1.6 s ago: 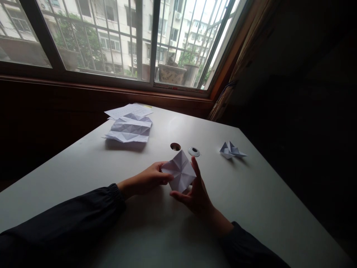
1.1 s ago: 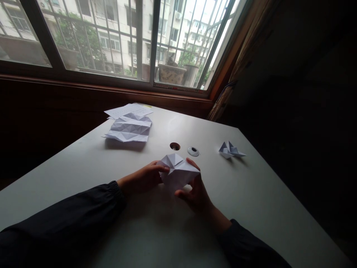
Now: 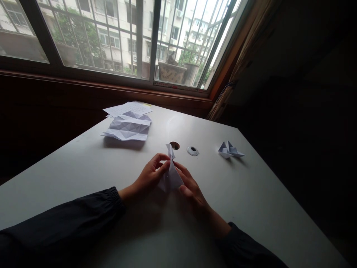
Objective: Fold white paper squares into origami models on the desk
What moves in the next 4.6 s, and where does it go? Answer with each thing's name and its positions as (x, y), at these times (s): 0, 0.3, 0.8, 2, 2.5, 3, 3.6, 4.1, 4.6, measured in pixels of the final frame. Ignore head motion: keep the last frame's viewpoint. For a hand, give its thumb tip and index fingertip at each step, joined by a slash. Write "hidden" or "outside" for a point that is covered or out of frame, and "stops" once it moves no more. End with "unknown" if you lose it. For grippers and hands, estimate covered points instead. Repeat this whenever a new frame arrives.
white origami paper: (172, 172) (175, 170) (181, 172) (179, 169) (182, 171) (187, 169) (190, 169) (187, 183) (188, 191)
left hand: (170, 162)/(168, 161) (177, 175)/(176, 160) (177, 182)/(182, 161) (170, 178)/(181, 160) (173, 175)/(183, 158) (175, 176)/(185, 161) (179, 178)/(184, 170) (180, 183)/(186, 169) (177, 188)/(184, 172)
right hand: (183, 187)/(171, 166) (184, 173)/(180, 161) (184, 171)/(183, 157) (177, 172)/(179, 158) (180, 171)/(181, 160) (181, 172)/(179, 171) (194, 176)/(192, 177) (188, 186)/(190, 180) (192, 185)/(192, 178)

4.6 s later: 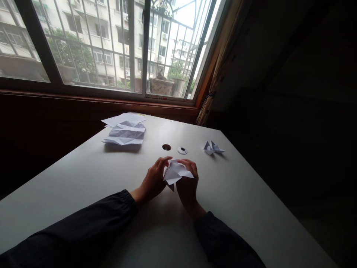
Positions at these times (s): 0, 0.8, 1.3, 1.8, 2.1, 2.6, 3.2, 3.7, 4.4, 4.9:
white origami paper: (176, 173) (180, 174) (180, 173) (181, 171) (177, 165) (175, 155) (173, 169) (169, 157) (163, 167) (162, 162)
left hand: (168, 172)/(172, 160) (170, 167)/(174, 159) (170, 167)/(173, 160) (170, 167)/(175, 161) (170, 164)/(171, 157) (162, 159)/(163, 153) (171, 166)/(172, 162) (148, 153)/(147, 146) (142, 158)/(147, 154) (145, 153)/(148, 148)
right hand: (178, 168)/(178, 163) (178, 167)/(179, 165) (179, 168)/(180, 163) (179, 166)/(178, 163) (178, 165)/(181, 162) (186, 165)/(186, 166) (181, 165)/(180, 169) (195, 160)/(197, 159) (200, 161)/(199, 158) (204, 163)/(201, 161)

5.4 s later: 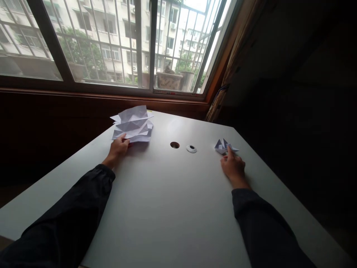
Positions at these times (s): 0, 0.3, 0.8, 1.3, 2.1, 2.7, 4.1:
white origami paper boat: (220, 147) (219, 148) (183, 159) (181, 163) (183, 169) (183, 178) (184, 171)
left hand: (130, 140)/(127, 134) (132, 143)/(131, 140) (130, 144)/(132, 142) (147, 147)/(147, 144) (180, 173)/(175, 166) (182, 183)/(185, 172) (179, 176)/(178, 167)
right hand: (225, 159)/(228, 148) (225, 156)/(223, 154) (195, 165)/(192, 164) (194, 169)/(192, 168) (191, 173)/(188, 167) (186, 186)/(182, 167) (182, 180)/(182, 169)

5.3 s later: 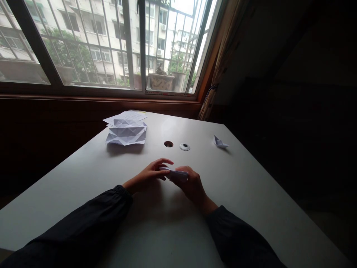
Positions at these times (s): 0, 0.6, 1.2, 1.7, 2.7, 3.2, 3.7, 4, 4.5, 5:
left hand: (170, 171)/(172, 165) (169, 165)/(166, 163) (168, 169)/(168, 161) (167, 166)/(171, 163) (169, 172)/(172, 160) (164, 162)/(164, 154) (158, 154)/(155, 150) (170, 167)/(166, 163) (169, 167)/(172, 157) (171, 171)/(172, 157)
right hand: (172, 180)/(175, 173) (173, 180)/(175, 162) (182, 171)/(178, 162) (182, 171)/(179, 164) (172, 199)/(180, 158) (179, 172)/(177, 170) (176, 175)/(177, 181) (175, 174)/(175, 162) (179, 176)/(169, 166) (177, 172)/(176, 161)

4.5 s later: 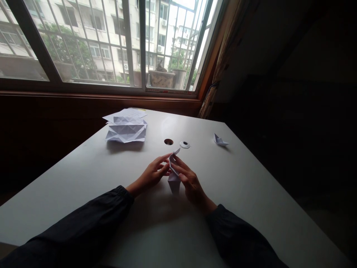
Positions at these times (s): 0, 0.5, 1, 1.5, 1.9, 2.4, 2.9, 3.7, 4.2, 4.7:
white origami paper boat: (174, 173) (173, 171) (169, 172) (173, 165) (177, 172) (175, 165) (179, 165) (184, 168) (186, 168) (176, 154)
left hand: (170, 165)/(173, 154) (172, 168)/(173, 154) (172, 170)/(172, 160) (174, 175)/(177, 159) (177, 181)/(178, 158) (173, 174)/(178, 157) (169, 169)/(175, 158) (172, 173)/(184, 163) (171, 174)/(183, 161) (156, 156)/(159, 146)
right hand: (180, 173)/(170, 163) (178, 169)/(177, 158) (174, 172)/(174, 162) (173, 171)/(180, 157) (179, 166)/(173, 165) (175, 169)/(180, 156) (177, 166)/(176, 165) (178, 167)/(176, 163) (177, 169)/(178, 157) (186, 160)/(187, 160)

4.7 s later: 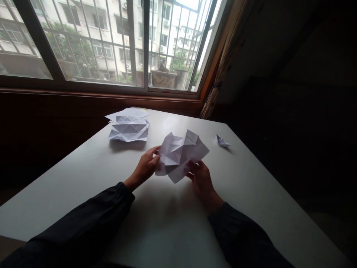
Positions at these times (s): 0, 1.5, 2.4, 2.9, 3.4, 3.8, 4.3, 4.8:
white origami paper boat: (180, 155) (151, 139) (126, 128) (129, 128) (131, 127) (128, 126) stops
white origami paper boat: (222, 142) (222, 142) (222, 142) (223, 143) (203, 148) (177, 161) (174, 170) (178, 169)
left hand: (159, 156)/(162, 146) (140, 138)/(137, 130) (126, 146)/(124, 138) (127, 143)/(130, 139) (128, 143)/(131, 139) (164, 159)/(165, 153) (173, 168)/(172, 169) (174, 164)/(170, 156)
right hand: (189, 161)/(190, 161) (209, 159)/(208, 156) (218, 157)/(215, 155) (229, 150)/(231, 144) (209, 151)/(207, 150) (186, 163)/(184, 162) (183, 164)/(183, 162) (181, 166)/(181, 162)

